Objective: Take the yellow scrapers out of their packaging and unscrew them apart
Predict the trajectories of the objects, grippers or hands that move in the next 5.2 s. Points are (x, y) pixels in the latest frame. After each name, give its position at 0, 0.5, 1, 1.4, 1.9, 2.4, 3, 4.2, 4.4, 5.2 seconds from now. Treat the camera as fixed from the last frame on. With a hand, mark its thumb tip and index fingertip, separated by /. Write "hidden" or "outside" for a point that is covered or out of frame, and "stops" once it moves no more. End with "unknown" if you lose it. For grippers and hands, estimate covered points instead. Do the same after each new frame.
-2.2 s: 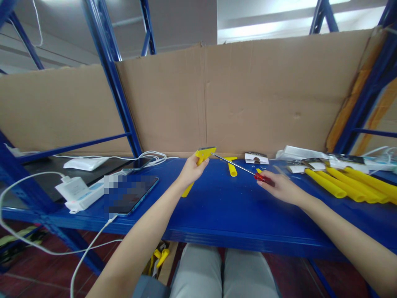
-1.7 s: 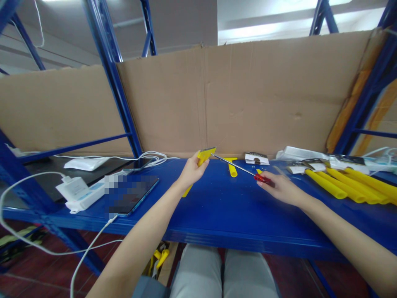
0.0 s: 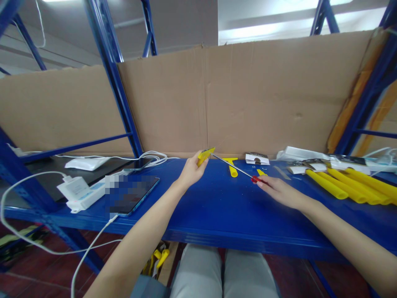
right hand: (256, 182)/(254, 187) (257, 181)/(255, 181) (258, 182)/(258, 181) (259, 179)/(257, 181) (259, 180)/(260, 180) (258, 182)/(259, 182) (257, 182)/(256, 182) (257, 182)/(257, 183) (258, 180)/(257, 184) (257, 182)/(260, 180)

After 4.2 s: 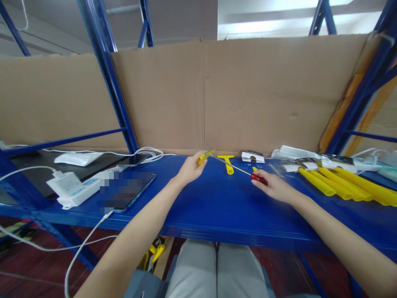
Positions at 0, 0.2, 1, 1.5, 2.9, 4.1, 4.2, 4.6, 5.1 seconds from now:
left hand: (206, 160)/(208, 153) (205, 159)/(207, 152) (206, 160)/(209, 153) (206, 159)/(208, 152) (207, 160)/(210, 154) (207, 161)/(209, 155) (207, 160)/(208, 154) (206, 160)/(207, 159) (204, 164)/(204, 163)
right hand: (252, 179)/(251, 180) (252, 177)/(252, 181) (252, 179)/(255, 177) (252, 178)/(252, 178) (253, 182)/(253, 182) (249, 181)/(253, 182) (250, 182)/(253, 184) (250, 181)/(250, 184) (260, 177)/(257, 177)

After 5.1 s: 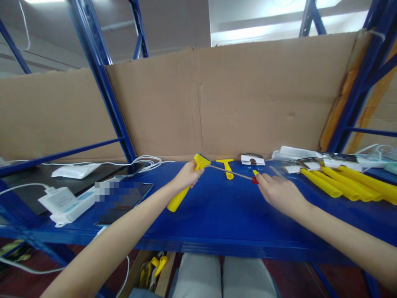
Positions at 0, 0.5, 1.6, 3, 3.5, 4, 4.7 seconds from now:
left hand: (203, 170)/(202, 170) (203, 173)/(202, 172) (208, 173)/(208, 171) (208, 170)/(208, 167) (206, 169)/(209, 165) unknown
right hand: (262, 181)/(258, 181) (263, 184)/(260, 181) (263, 188)/(261, 187) (261, 189)/(258, 187) (258, 188)/(259, 190) (262, 178)/(261, 176) (259, 183)/(259, 183)

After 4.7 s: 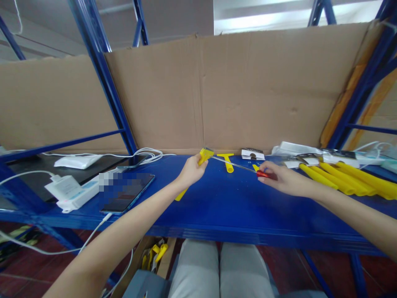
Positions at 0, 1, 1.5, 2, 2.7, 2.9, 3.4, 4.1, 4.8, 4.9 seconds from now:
yellow scraper: (203, 157) (204, 157) (209, 157) (210, 156) (209, 155) (209, 154) (211, 152) (207, 154) stops
left hand: (206, 161)/(208, 159) (207, 160)/(208, 159) (208, 160)/(214, 150) (208, 159)/(216, 149) (210, 158)/(215, 149) (211, 157)/(216, 148) (214, 154)/(217, 147) (209, 156)/(213, 151) stops

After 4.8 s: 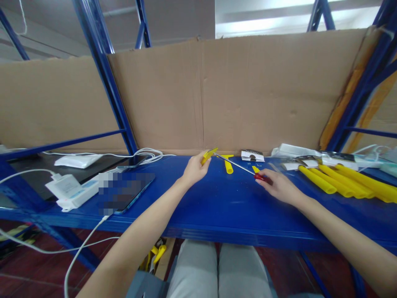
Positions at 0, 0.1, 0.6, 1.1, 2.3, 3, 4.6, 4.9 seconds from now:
yellow scraper: (207, 156) (206, 156) (208, 156) (209, 156) (219, 161) (222, 164) (212, 161) (210, 160)
red-handled screwdriver: (249, 172) (249, 171) (251, 171) (252, 169) (235, 148) (237, 147) (239, 152) (262, 154)
left hand: (209, 159)/(212, 152) (209, 159)/(212, 152) (210, 159)/(213, 152) (211, 159)/(214, 152) (220, 165)/(224, 159) (221, 168)/(226, 159) (212, 165)/(215, 158) (209, 166)/(212, 159)
right hand: (257, 178)/(257, 179) (257, 178)/(256, 178) (258, 178)/(258, 177) (261, 175)/(260, 174) (223, 159)/(230, 164) (226, 162)/(233, 163) (237, 165)/(243, 165) (258, 162)/(264, 162)

